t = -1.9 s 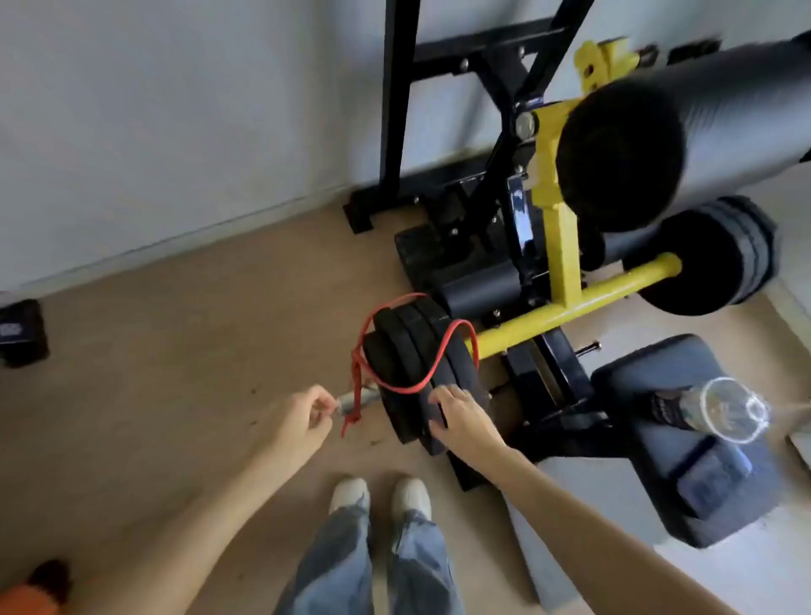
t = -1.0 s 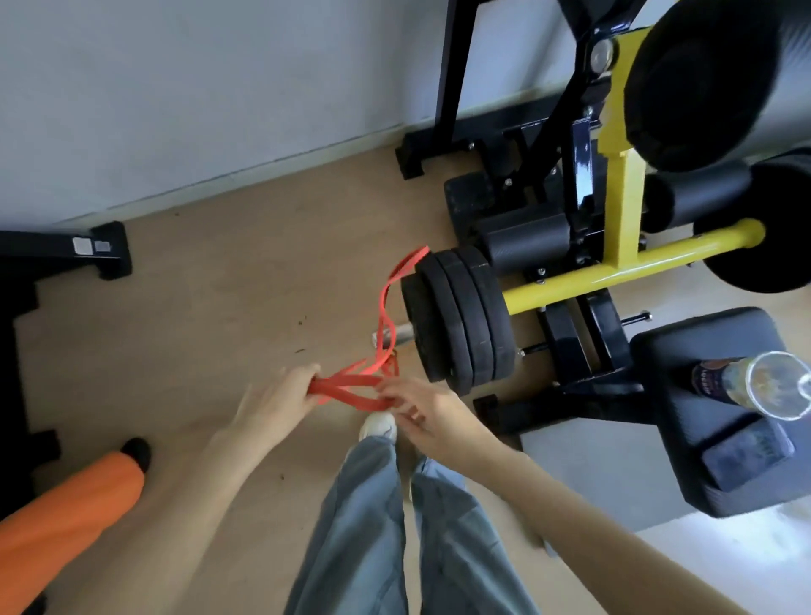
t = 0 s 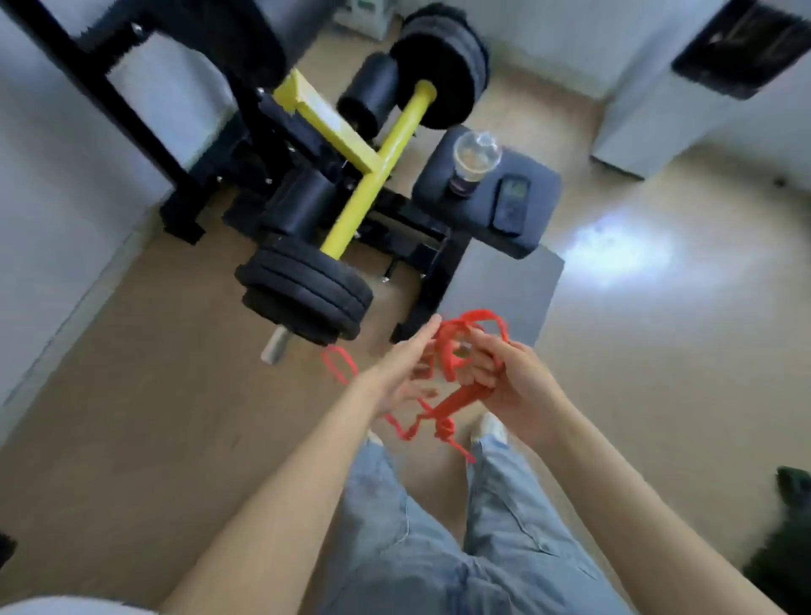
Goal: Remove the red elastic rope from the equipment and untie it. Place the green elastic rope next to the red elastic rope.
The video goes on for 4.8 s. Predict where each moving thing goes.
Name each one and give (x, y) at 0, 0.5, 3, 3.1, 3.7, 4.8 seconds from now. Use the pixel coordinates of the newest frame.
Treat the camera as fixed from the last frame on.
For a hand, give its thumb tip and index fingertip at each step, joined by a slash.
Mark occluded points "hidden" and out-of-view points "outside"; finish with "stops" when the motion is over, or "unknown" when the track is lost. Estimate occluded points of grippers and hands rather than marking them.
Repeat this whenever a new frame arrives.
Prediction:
red elastic band: (446, 380) (796, 393) hidden hidden outside outside
left hand: (444, 318)/(462, 357) outside unknown
right hand: (467, 333)/(475, 342) outside outside outside outside outside

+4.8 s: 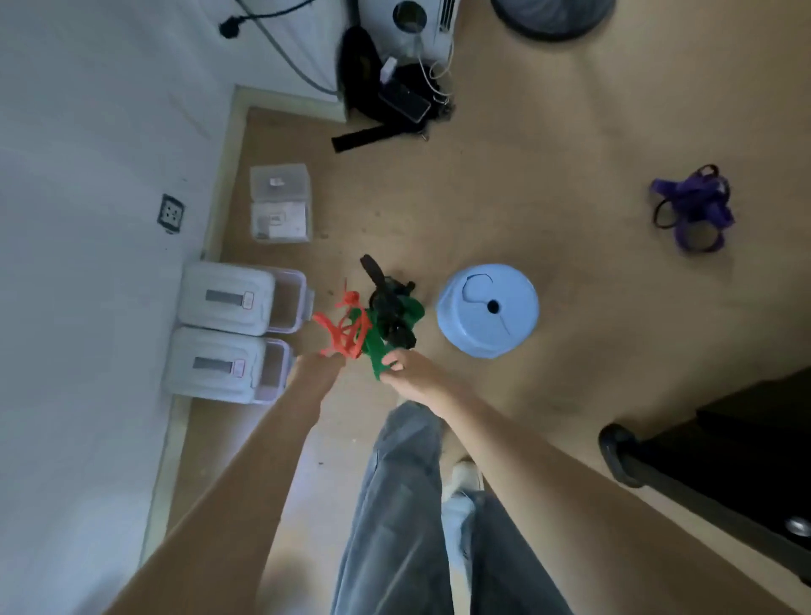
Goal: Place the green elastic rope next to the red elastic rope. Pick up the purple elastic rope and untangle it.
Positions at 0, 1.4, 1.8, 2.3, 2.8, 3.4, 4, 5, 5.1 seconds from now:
purple and black elastic band bundle: (694, 207) (694, 207) (694, 197) outside (682, 236) (425, 344) (274, 305) (267, 320) (262, 315)
left hand: (344, 355)/(341, 359) (801, 134)/outside (697, 169)/(703, 167) (805, 158)/(796, 105) (690, 254)/(691, 255) (423, 362)/(387, 377) (255, 318)/(230, 335) (233, 311)/(218, 316) (244, 311)/(214, 316)
right hand: (383, 373)/(383, 362) outside (711, 193)/(727, 181) outside (781, 162)/(762, 167) (405, 279)/(393, 283) (253, 249)/(240, 254) (240, 309)/(244, 305) (236, 295)/(240, 289)

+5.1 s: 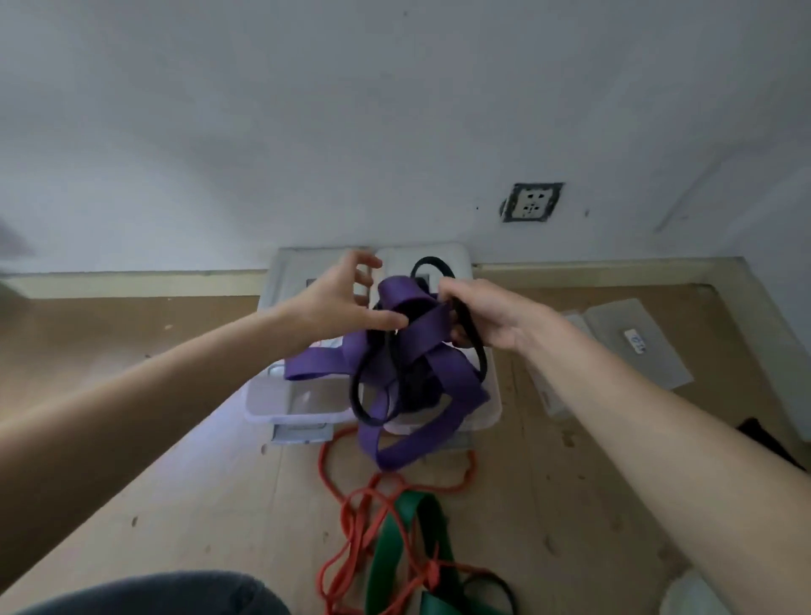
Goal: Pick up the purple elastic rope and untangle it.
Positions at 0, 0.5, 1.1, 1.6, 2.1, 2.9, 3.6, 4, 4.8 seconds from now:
purple and black elastic band bundle: (403, 361) (496, 444) (493, 464) (454, 458) outside outside outside outside outside
left hand: (403, 322)/(385, 275) (418, 416)/(419, 444) (475, 315)/(454, 354) (452, 333)/(443, 380) outside/(479, 500) outside outside outside outside
right hand: (433, 304)/(447, 306) (594, 341)/(600, 362) (501, 461)/(486, 405) (428, 453)/(439, 403) (544, 436)/(537, 466) outside outside (687, 611)/(693, 613) outside

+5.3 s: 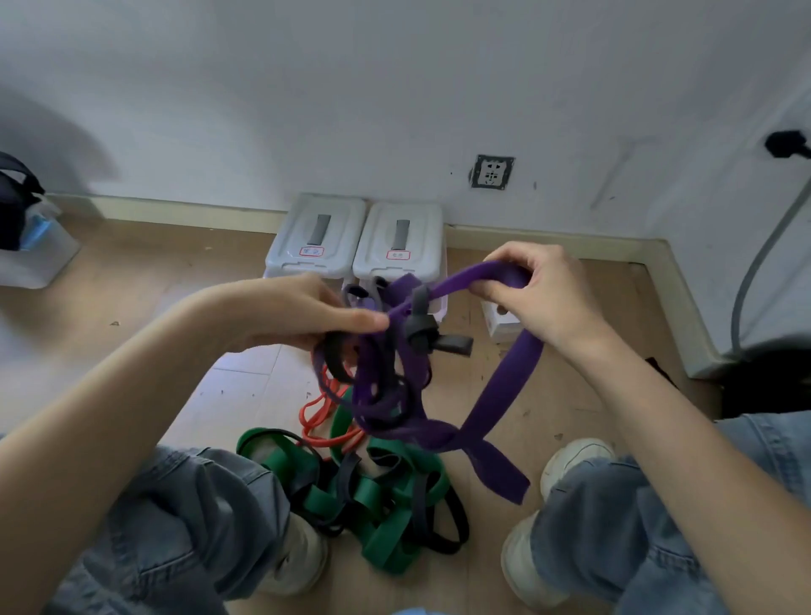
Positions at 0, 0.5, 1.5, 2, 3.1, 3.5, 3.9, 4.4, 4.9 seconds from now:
purple and black elastic band bundle: (412, 361) (404, 322) (464, 314) (359, 351) (372, 390) (405, 375) (391, 348) (410, 371) (381, 336)
left hand: (391, 322)/(370, 345) (386, 242)/(394, 255) (402, 338)/(405, 326) (395, 212)/(426, 235) (413, 249)/(429, 262) (433, 331)/(441, 293) (414, 212)/(430, 226) (423, 324)/(423, 322) (388, 250)/(385, 267)
right hand: (467, 281)/(473, 273) (422, 327)/(432, 246) (502, 235)/(496, 222) (343, 381)/(364, 318) (382, 355)/(389, 267) (435, 251)/(447, 242) (391, 352)/(387, 320) (480, 242)/(462, 280) (417, 331)/(413, 316)

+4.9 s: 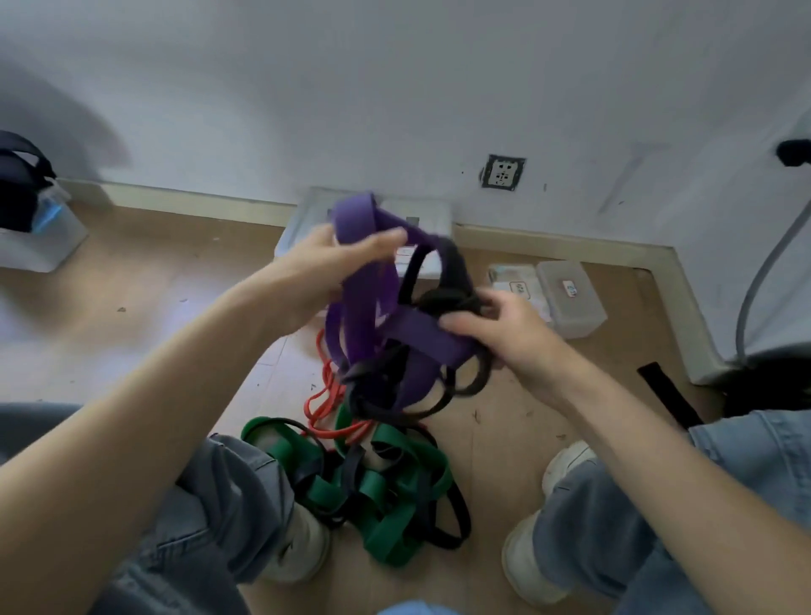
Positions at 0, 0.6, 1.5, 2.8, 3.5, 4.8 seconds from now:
purple and black elastic band bundle: (399, 323) (408, 347) (422, 319) (418, 351) (403, 393) (425, 386)
left hand: (411, 237)/(405, 255) (400, 239)/(400, 269) (477, 232)/(447, 236) (424, 367)/(435, 349) (467, 321)/(459, 314) (450, 357)/(456, 331)
right hand: (434, 320)/(431, 306) (430, 322)/(446, 312) (458, 286)/(465, 204) (481, 245)/(490, 224) (441, 349)/(426, 268) (476, 279)/(468, 263)

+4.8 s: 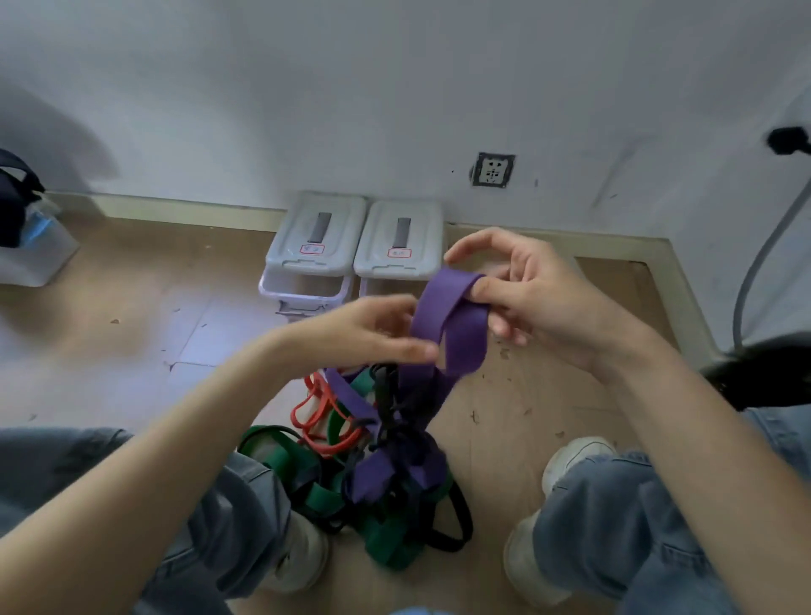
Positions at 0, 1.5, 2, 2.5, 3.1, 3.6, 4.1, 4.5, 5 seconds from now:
purple and black elastic band bundle: (412, 393) (438, 306) (401, 315) (456, 331) (441, 375) (431, 370) (422, 355) (454, 329) (435, 334)
left hand: (437, 363)/(444, 335) (388, 261)/(386, 248) (393, 223)/(404, 223) (377, 293)/(355, 264) (376, 236)/(393, 247) (465, 352)/(457, 324) (433, 271)/(438, 272) (331, 255)/(343, 266) (417, 324)/(418, 321)
right hand: (459, 283)/(450, 266) (504, 234)/(497, 220) (434, 319)/(412, 262) (493, 269)/(488, 267) (450, 301)/(461, 298) (445, 300)/(446, 278) (438, 323)/(428, 271) (551, 255)/(555, 259) (520, 223)/(502, 225)

